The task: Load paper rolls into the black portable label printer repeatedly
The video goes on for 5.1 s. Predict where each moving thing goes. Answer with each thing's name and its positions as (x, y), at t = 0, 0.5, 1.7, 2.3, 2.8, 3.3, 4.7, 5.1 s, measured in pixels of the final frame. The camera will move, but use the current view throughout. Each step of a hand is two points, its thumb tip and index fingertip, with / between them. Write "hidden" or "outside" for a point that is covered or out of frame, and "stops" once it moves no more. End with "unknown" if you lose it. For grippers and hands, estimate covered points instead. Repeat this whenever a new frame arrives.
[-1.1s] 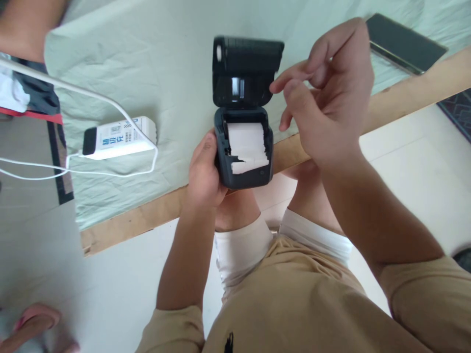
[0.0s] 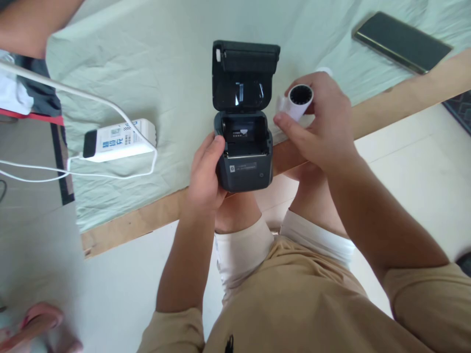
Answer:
white paper roll with wide black core: (296, 103) (277, 111) stops
white paper roll with narrow core: (325, 72) (325, 72) (251, 129) (243, 134) (243, 145) (252, 165) (248, 164) (247, 163)
left hand: (213, 130)/(232, 136) (214, 130)/(233, 135) (228, 132)/(235, 134) (230, 133)/(237, 137) (245, 147)/(237, 138) (249, 165)/(228, 124) (235, 135)/(234, 131) (208, 126)/(227, 131)
right hand: (272, 120)/(281, 106) (324, 92)/(329, 60) (254, 141)/(257, 133) (252, 130)/(248, 138) (250, 159)/(250, 164) (312, 106)/(311, 96) (251, 136)/(281, 149) (260, 144)/(280, 152)

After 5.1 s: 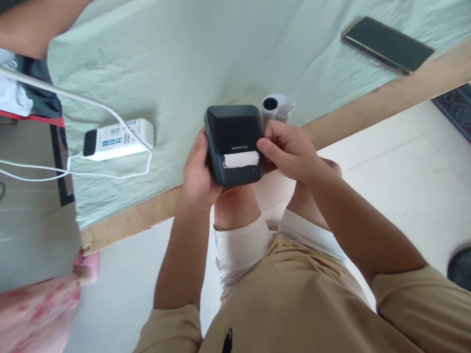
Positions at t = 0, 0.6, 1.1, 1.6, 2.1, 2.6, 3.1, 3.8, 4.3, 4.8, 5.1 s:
white paper roll with wide black core: (270, 109) (270, 109) (270, 109) (270, 109) (270, 109) (279, 103) (240, 126) (236, 141) (236, 141) (238, 141) (245, 160)
white paper roll with narrow core: (241, 159) (239, 141) (239, 139) (333, 80) (308, 82) stops
left hand: (204, 124)/(222, 129) (202, 126)/(224, 132) (194, 120)/(226, 132) (186, 122)/(227, 131) (187, 126)/(226, 128) (200, 120)/(229, 130) (223, 130)/(231, 133) (219, 131)/(229, 135) (241, 147)/(223, 123) (243, 156)/(221, 124) (241, 154)/(221, 127)
right hand: (253, 141)/(273, 150) (265, 107)/(285, 116) (251, 146)/(233, 129) (307, 97)/(314, 80) (290, 116)/(283, 84) (272, 118)/(282, 89) (252, 136)/(245, 129) (244, 153)/(241, 159) (244, 169)/(245, 162) unknown

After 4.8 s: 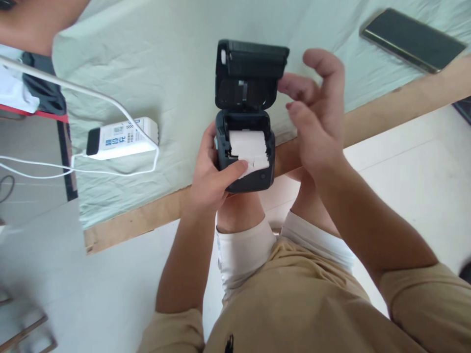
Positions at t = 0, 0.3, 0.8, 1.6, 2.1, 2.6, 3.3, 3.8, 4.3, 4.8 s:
white paper roll with wide black core: (247, 144) (254, 164) (250, 167) (250, 167) (245, 141) (340, 116) (287, 112) stops
white paper roll with narrow core: (329, 81) (329, 81) (329, 81) (329, 81) (329, 81) (329, 81) (329, 81) (332, 84) (324, 91) (245, 137)
left hand: (253, 161)/(229, 125) (251, 159)/(229, 128) (238, 137)/(239, 133) (214, 127)/(229, 137) (209, 127)/(229, 132) (210, 128)/(228, 133) (225, 127)/(235, 133) (227, 131)/(237, 130) (228, 130)/(236, 132) (230, 132)/(237, 134)

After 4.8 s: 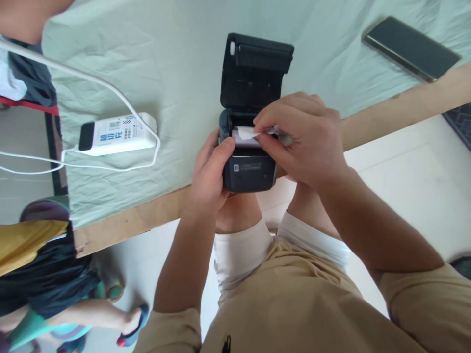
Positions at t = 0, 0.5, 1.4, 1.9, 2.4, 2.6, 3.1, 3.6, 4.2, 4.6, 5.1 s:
white paper roll with narrow core: (250, 136) (253, 147) (253, 165) (255, 167) (256, 169) (254, 168) (249, 168) (248, 167) (251, 165) stops
left hand: (234, 131)/(241, 134) (257, 155)/(234, 120) (246, 138)/(241, 134) (247, 138)/(242, 133) (252, 137)/(246, 137) (247, 136)/(246, 134) (245, 139)/(236, 130) (247, 138)/(233, 134) (248, 135)/(235, 130) (251, 138)/(239, 129) (250, 132)/(241, 126)
right hand: (262, 129)/(260, 140) (283, 139)/(281, 119) (259, 145)/(295, 155) (280, 135)/(288, 161) (299, 139)/(294, 160) (296, 137)/(297, 164) (403, 52)/(441, 10) unknown

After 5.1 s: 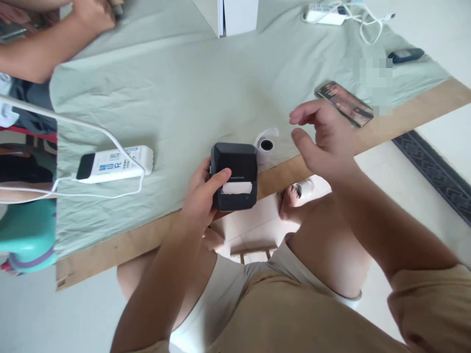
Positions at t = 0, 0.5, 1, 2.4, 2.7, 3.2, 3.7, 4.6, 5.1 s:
black portable label printer: (234, 176) (231, 180) (229, 179) (226, 171) (225, 171) (225, 170) (227, 170) stops
white paper roll with wide black core: (265, 149) (263, 149) (277, 139) (277, 129) (277, 129) (277, 129) (277, 129) (280, 127) (271, 136)
white paper roll with narrow core: (237, 188) (234, 190) (233, 187) (229, 182) (227, 182) (226, 161) (319, 97) (305, 115) (305, 115)
left hand: (234, 166)/(228, 159) (231, 173)/(221, 161) (231, 170)/(219, 162) (200, 153)/(213, 162) (202, 152)/(216, 160) (209, 156)/(220, 161) (210, 157)/(218, 163) (211, 158)/(216, 160) (211, 158)/(216, 157)
right hand: (295, 134)/(287, 123) (261, 156)/(252, 137) (269, 146)/(268, 132) (259, 161)/(257, 150) (239, 171)/(234, 154) (236, 152)/(236, 155) (322, 91)/(296, 78) (271, 138)/(273, 124) (272, 147)/(262, 130)

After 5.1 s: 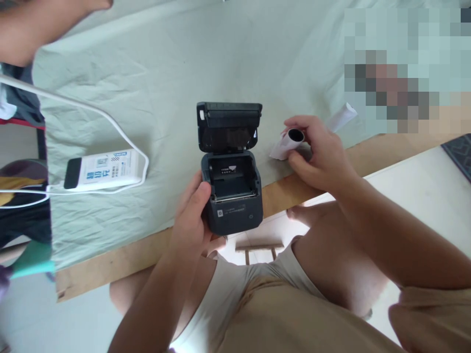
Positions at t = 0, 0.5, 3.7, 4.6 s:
white paper roll with wide black core: (289, 142) (293, 140) (233, 185) (306, 126)
left hand: (211, 174)/(219, 168) (210, 174)/(219, 166) (197, 168)/(215, 179) (210, 175)/(221, 176)
right hand: (288, 153)/(277, 132) (285, 150)/(278, 124) (275, 159)/(273, 153) (295, 142)/(287, 123)

